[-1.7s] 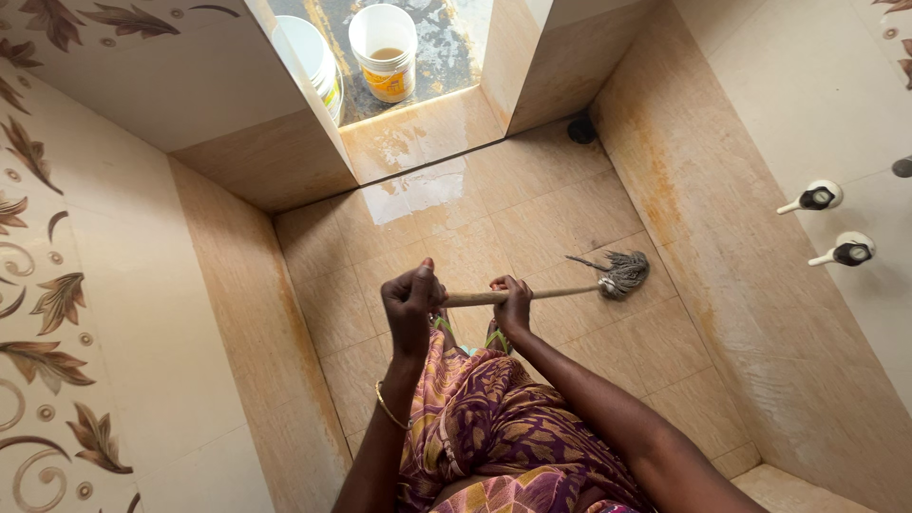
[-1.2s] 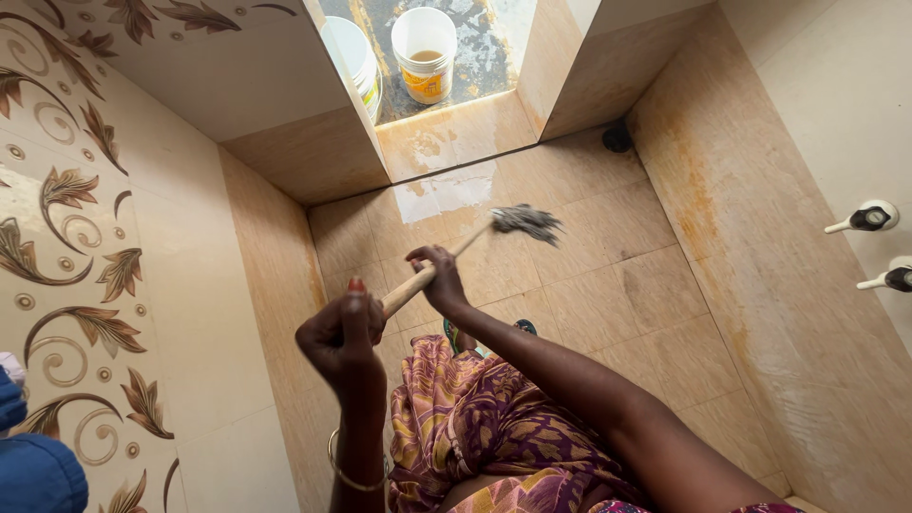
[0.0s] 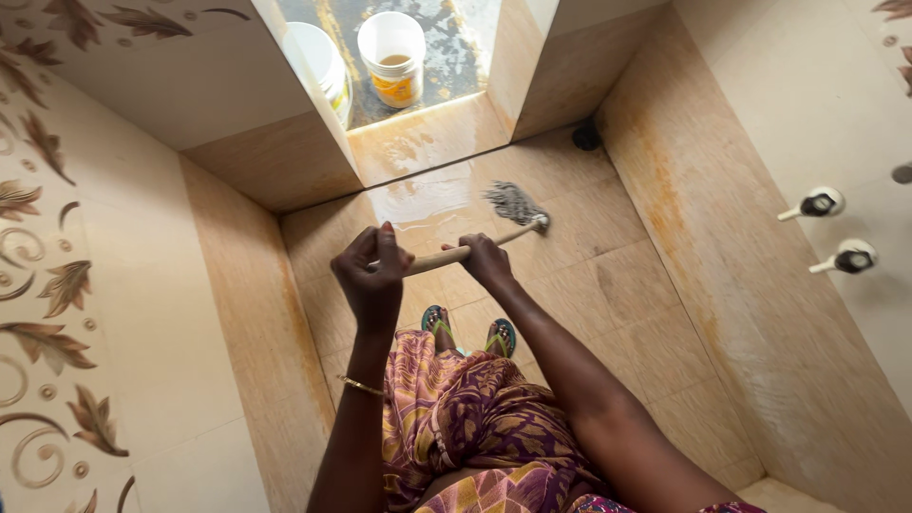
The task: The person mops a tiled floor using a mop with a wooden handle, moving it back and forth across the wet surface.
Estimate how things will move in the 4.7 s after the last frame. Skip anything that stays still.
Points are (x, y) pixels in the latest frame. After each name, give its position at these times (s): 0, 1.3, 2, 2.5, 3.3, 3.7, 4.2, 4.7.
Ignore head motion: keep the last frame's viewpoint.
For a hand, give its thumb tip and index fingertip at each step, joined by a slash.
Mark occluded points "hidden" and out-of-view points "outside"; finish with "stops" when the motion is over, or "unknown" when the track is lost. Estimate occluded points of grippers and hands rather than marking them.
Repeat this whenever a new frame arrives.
string mop with wooden handle: (496, 242) (581, 297) (434, 245) (530, 275) (590, 370) (603, 354) (546, 230) (444, 241)
left hand: (387, 224)/(400, 256) (483, 219)/(475, 241) (257, 247)/(279, 296) (387, 216)/(395, 235) (590, 308)/(577, 323) (549, 253)/(542, 274) (488, 230)/(477, 254) (339, 234)/(342, 285)
right hand: (445, 247)/(465, 256) (525, 273)/(537, 291) (384, 268)/(395, 266) (475, 275)/(481, 278) (572, 366)/(578, 385) (557, 319)/(568, 335) (500, 235)/(516, 247) (384, 261)/(411, 270)

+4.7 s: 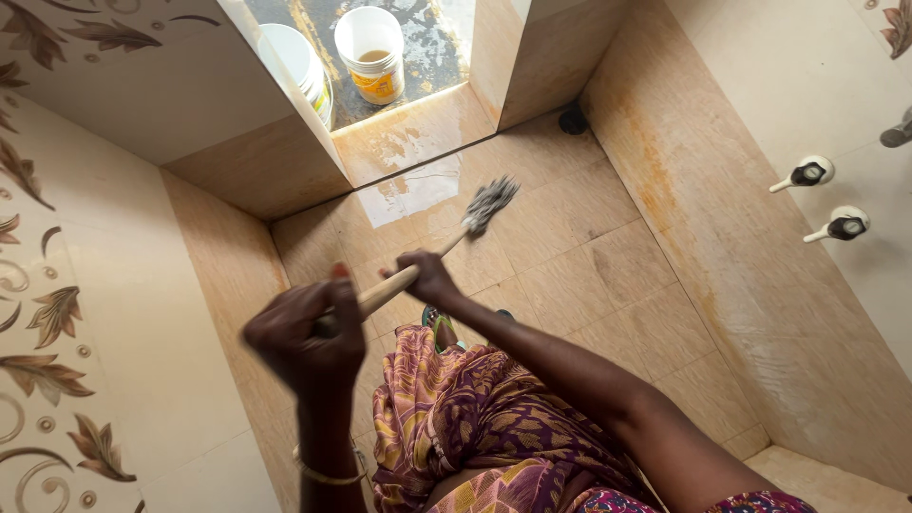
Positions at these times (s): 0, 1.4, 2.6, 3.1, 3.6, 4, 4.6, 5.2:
string mop with wooden handle: (442, 252) (515, 220) (356, 275) (445, 192) (538, 158) (585, 179) (683, 224) (728, 85)
left hand: (335, 260)/(342, 312) (465, 280)/(465, 293) (220, 386)/(251, 402) (356, 242)/(371, 263) (468, 152)/(480, 183) (489, 94)/(497, 139) (725, 105)/(680, 145) outside
right hand: (381, 273)/(409, 280) (476, 254)/(489, 248) (309, 325)/(328, 320) (409, 223)/(425, 226) (494, 190)/(507, 181) (529, 205)/(536, 182) (631, 221)/(650, 226) (619, 80)/(630, 110)

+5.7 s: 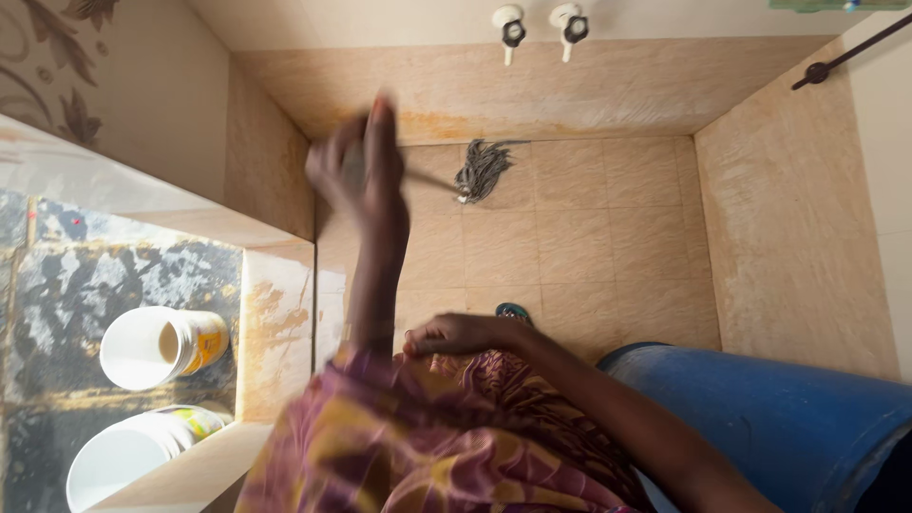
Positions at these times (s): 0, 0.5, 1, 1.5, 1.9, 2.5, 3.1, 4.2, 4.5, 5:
string mop with wooden handle: (428, 180) (447, 149) (420, 184) (426, 254) (560, 270) (633, 258) (433, 264) (509, 235) (595, 211) (684, 201)
left hand: (381, 116)/(395, 130) outside/(439, 7) (356, 82)/(362, 140) (208, 300)/(242, 332) (427, 262)/(437, 283) (572, 222)/(571, 258) (298, 314)/(341, 359) (358, 287)/(388, 294) (507, 225)/(520, 243) (649, 234)/(654, 246)
right hand: (412, 352)/(412, 361) (335, 312)/(310, 314) (402, 224)/(420, 190) (371, 286)/(383, 274) (510, 277)/(514, 269) (589, 241)/(588, 242) (379, 286)/(383, 285) (463, 264)/(473, 257) (547, 235)/(553, 229) (630, 227)/(644, 225)

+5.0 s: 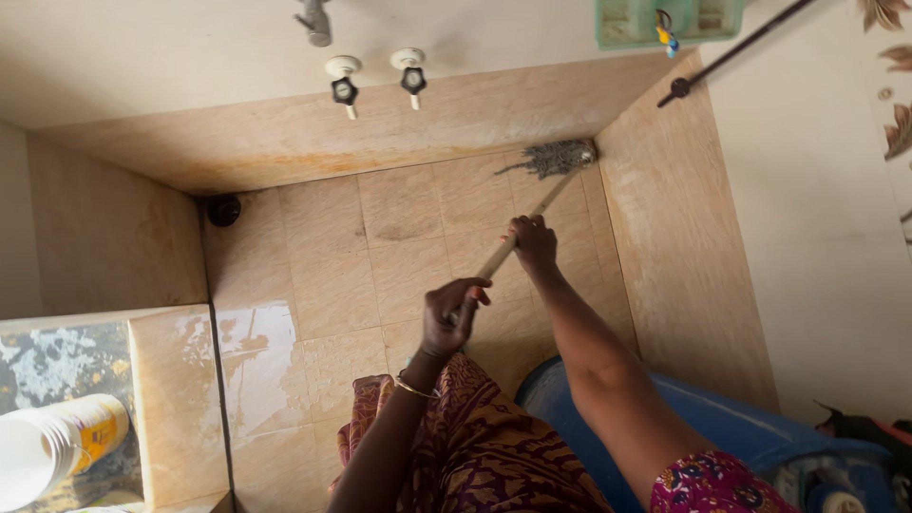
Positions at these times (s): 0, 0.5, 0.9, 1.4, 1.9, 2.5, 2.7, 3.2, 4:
string mop with wooden handle: (530, 218) (521, 221) (509, 256) (522, 329) (488, 386) (448, 318) (413, 300) (375, 338) (390, 391)
left hand: (479, 280)/(491, 287) (444, 287)/(458, 311) (426, 324)/(432, 356) (439, 369)/(441, 405) (412, 416)/(412, 451) (405, 446)/(387, 477) (379, 445)/(358, 478) (191, 400)/(235, 423) (183, 409)/(186, 459)
right hand: (502, 238)/(514, 234) (478, 242)/(491, 242) (465, 265)/(479, 267) (477, 312)/(490, 320) (454, 352)/(466, 361) (426, 292)/(431, 293) (386, 294)/(391, 293) (332, 312)/(357, 320) (350, 337)/(369, 352)

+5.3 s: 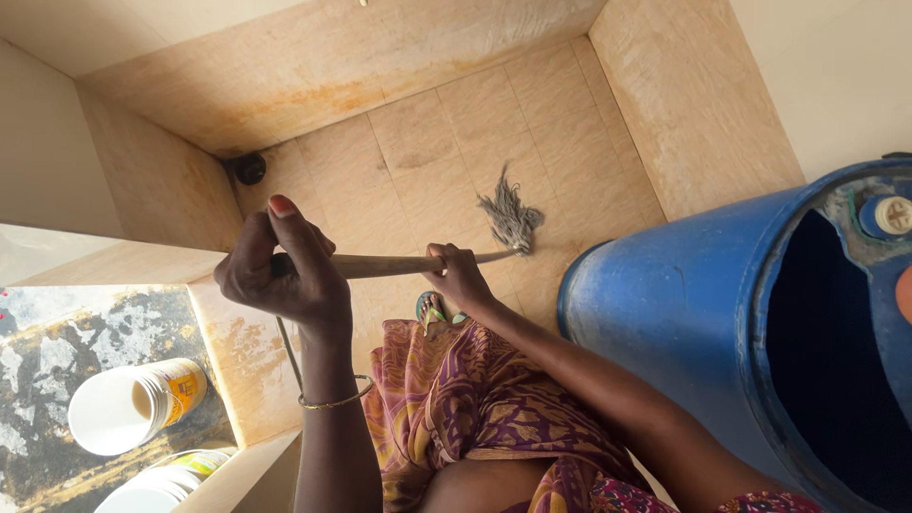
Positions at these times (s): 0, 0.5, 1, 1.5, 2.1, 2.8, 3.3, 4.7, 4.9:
string mop with wooden handle: (476, 259) (452, 266) (321, 255) (348, 290) (489, 213) (382, 180) (334, 212) (446, 191) (405, 214)
left hand: (270, 193)/(308, 253) (267, 256)/(277, 318) (155, 386)/(212, 427) (22, 449)/(77, 469) (363, 212)/(372, 253) (270, 263)/(308, 296) (201, 403)/(237, 408) (337, 312)/(379, 333) (310, 366)/(356, 386)
right hand: (422, 267)/(439, 268) (419, 252)/(424, 255) (309, 277)/(326, 278) (334, 317)/(336, 316) (469, 212)/(482, 207) (382, 200)/(390, 191) (338, 272)/(351, 257) (436, 222)/(448, 220) (401, 245)/(412, 243)

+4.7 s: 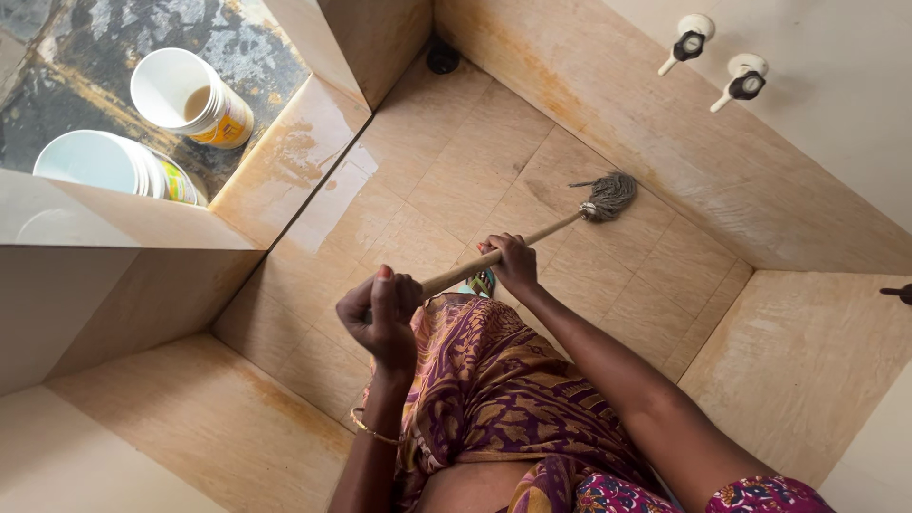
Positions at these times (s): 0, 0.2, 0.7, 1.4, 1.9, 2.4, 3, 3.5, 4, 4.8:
string mop with wooden handle: (524, 242) (483, 229) (380, 253) (497, 252) (546, 273) (462, 264) (368, 290) (416, 276) (462, 188) (450, 184)
left hand: (383, 265)/(396, 310) (328, 291)/(344, 338) (111, 379)/(170, 428) (336, 277)/(361, 310) (442, 263)/(453, 301) (288, 316)/(314, 360) (110, 454)/(172, 478) (204, 373)/(238, 393) (314, 219)/(344, 261) (286, 247)/(326, 289)
right hand: (479, 245)/(488, 252) (439, 237)/(447, 243) (340, 277)/(360, 276) (475, 262)/(480, 258) (518, 270)/(537, 276) (426, 265)/(446, 273) (346, 309)/(365, 302) (395, 290)/(408, 288) (438, 196)/(457, 208) (428, 218)/(448, 223)

